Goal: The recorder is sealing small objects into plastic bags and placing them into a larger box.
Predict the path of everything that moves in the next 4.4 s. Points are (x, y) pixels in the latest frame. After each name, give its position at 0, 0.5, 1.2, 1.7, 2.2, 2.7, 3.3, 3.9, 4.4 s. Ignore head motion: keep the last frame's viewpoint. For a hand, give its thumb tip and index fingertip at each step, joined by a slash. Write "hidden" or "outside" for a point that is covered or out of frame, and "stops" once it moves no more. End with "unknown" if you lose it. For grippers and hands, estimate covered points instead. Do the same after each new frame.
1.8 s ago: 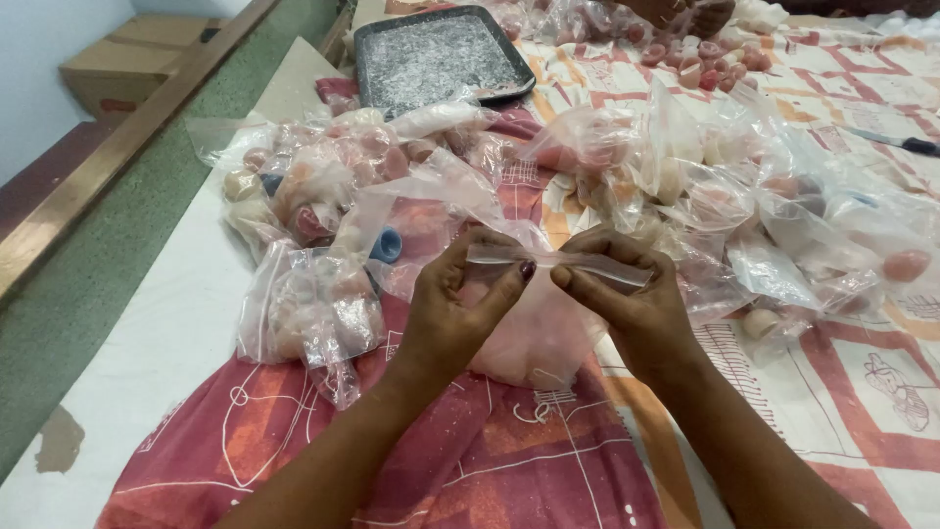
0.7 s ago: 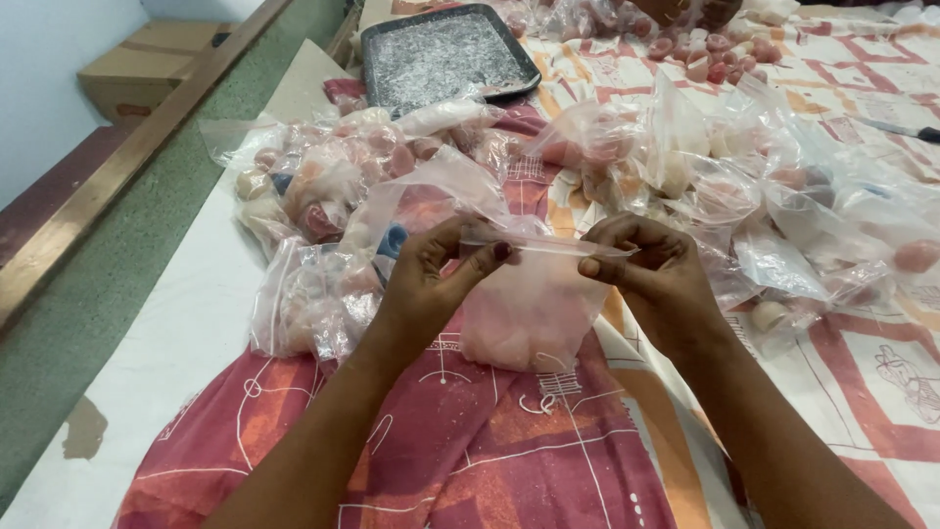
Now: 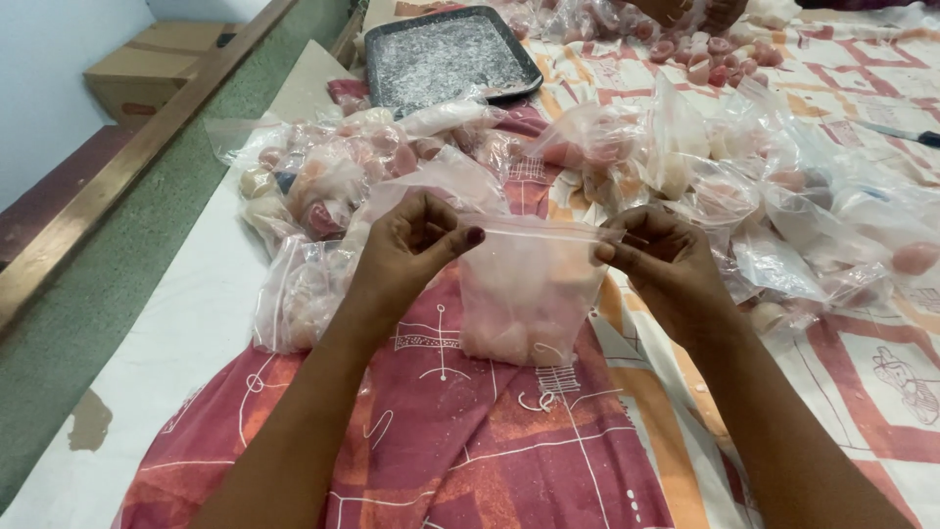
zip bag of pale pink pieces: (526, 294) (527, 296) (537, 311) (538, 313) (542, 316) (544, 314) stops
left hand: (475, 234)/(454, 232) (474, 239)/(464, 231) (531, 275)/(532, 258) (541, 277)/(544, 259) (547, 282)/(544, 264) (544, 282)/(547, 264) (538, 272)/(533, 255) (543, 275)/(540, 252) (546, 280)/(546, 261)
right hand: (611, 252)/(611, 238) (609, 254)/(617, 243) (579, 270)/(577, 253) (582, 272)/(580, 257) (576, 275)/(566, 265) (572, 275)/(565, 263) (592, 267)/(592, 255) (579, 274)/(579, 262) (575, 276)/(572, 266)

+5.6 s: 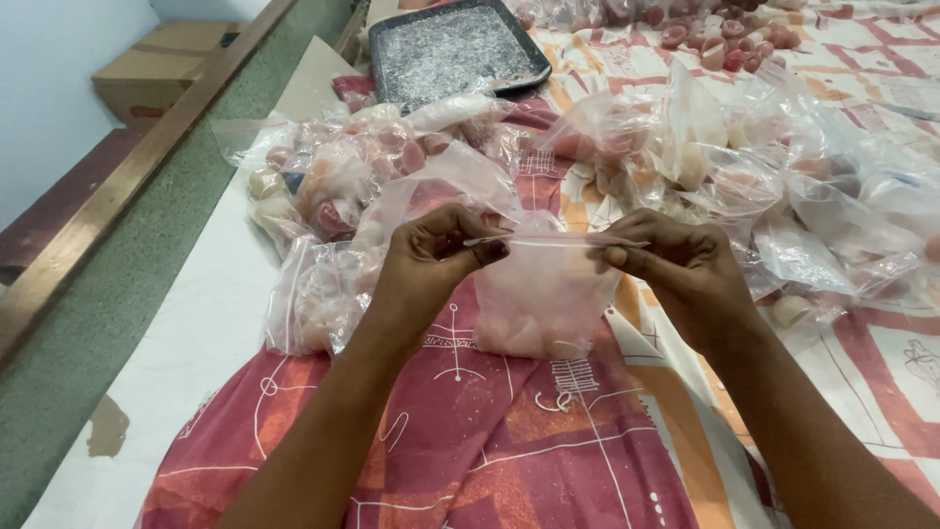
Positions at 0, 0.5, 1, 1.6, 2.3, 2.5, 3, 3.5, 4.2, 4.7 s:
zip bag of pale pink pieces: (542, 297) (540, 289) (544, 291) (541, 301) (543, 301) (545, 298) (559, 305) (263, 503) outside outside
left hand: (499, 250)/(493, 242) (501, 238)/(499, 230) (500, 247)/(516, 229) (516, 260)/(514, 254) (516, 275)/(511, 233) (513, 289)/(509, 268) (488, 313)/(526, 280) outside/(205, 477) outside outside
right hand: (618, 257)/(601, 247) (614, 249)/(598, 237) (592, 261)/(570, 246) (593, 281)/(568, 262) (589, 290)/(574, 261) (587, 294)/(572, 274) (604, 284)/(594, 277) (379, 472)/(353, 486) outside outside

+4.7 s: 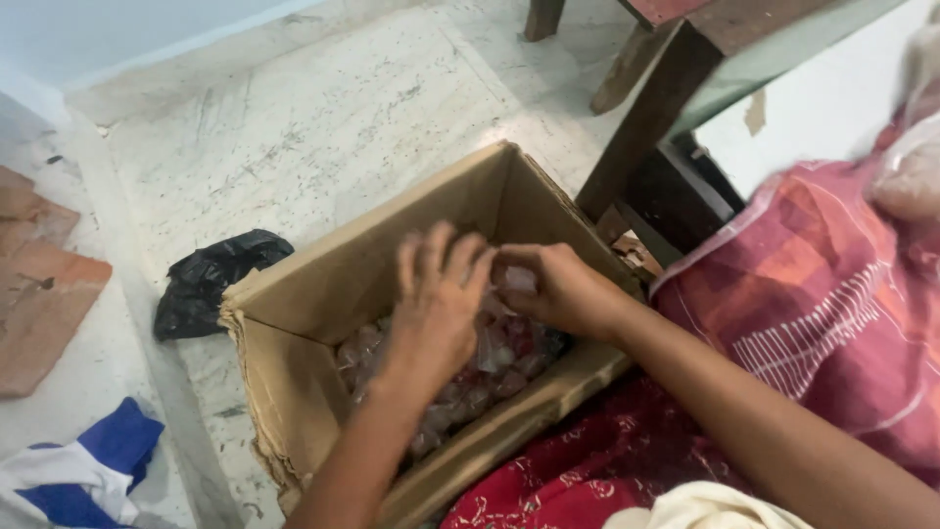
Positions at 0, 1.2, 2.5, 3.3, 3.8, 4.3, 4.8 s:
left hand: (443, 297)/(488, 246) (523, 302)/(508, 294) outside outside outside outside outside
right hand: (499, 298)/(489, 259) (569, 238)/(537, 214) outside outside outside outside outside

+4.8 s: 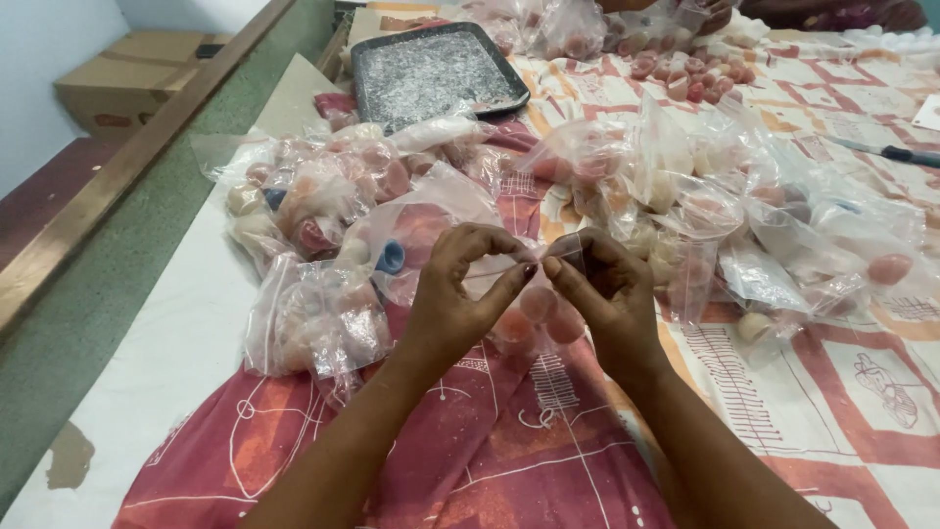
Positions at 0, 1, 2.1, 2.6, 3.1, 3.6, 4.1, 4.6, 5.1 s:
zip bag of red and cream pieces: (533, 306) (544, 329) (545, 328) (540, 318) (542, 324) stops
left hand: (525, 274)/(517, 256) (546, 304)/(535, 278) (537, 299)/(521, 246) (537, 295)/(510, 243) (536, 298)/(527, 276) stops
right hand: (553, 266)/(552, 264) (580, 244)/(558, 252) (576, 274)/(574, 247) (566, 291)/(556, 259) (556, 290)/(553, 245) (562, 284)/(553, 243) (560, 287)/(552, 247) stops

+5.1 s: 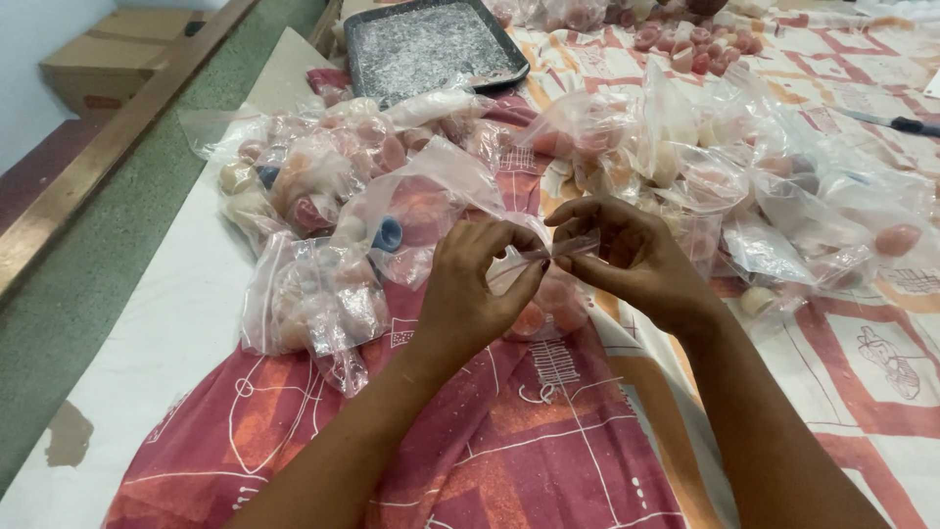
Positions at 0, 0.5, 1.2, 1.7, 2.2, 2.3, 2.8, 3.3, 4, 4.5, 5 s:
right hand: (566, 261)/(554, 222) (565, 266)/(555, 230) (578, 257)/(570, 215) (580, 256)/(575, 215) (573, 262)/(566, 220) (570, 264)/(561, 222) (573, 263)/(566, 225) (581, 252)/(577, 217) (587, 250)/(591, 212) (581, 248)/(583, 213) (572, 255)/(567, 222)

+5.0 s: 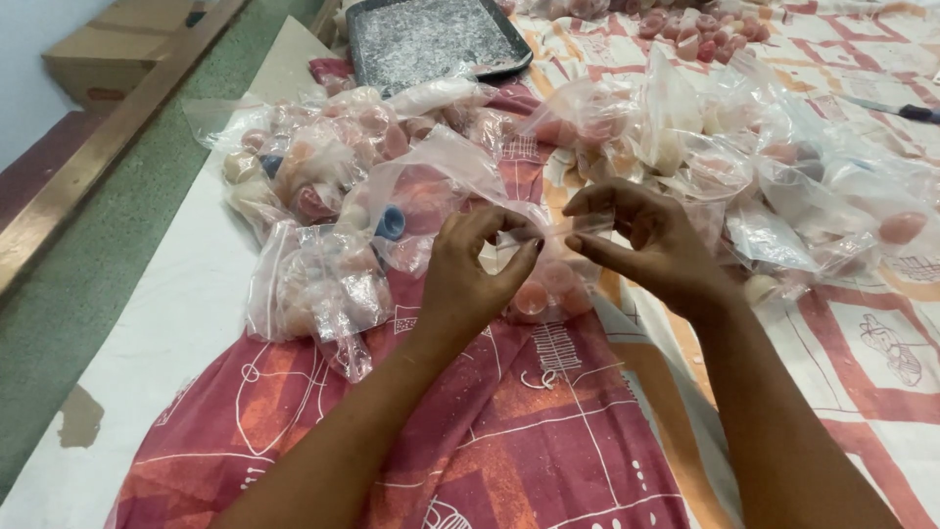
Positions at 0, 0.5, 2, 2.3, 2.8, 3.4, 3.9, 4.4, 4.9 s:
right hand: (578, 245)/(573, 211) (567, 250)/(563, 231) (561, 252)/(564, 235) (577, 242)/(581, 225) (581, 248)/(579, 234) (569, 259)/(561, 239) (572, 260)/(565, 243) (569, 262)/(561, 244) (575, 257)/(569, 241)

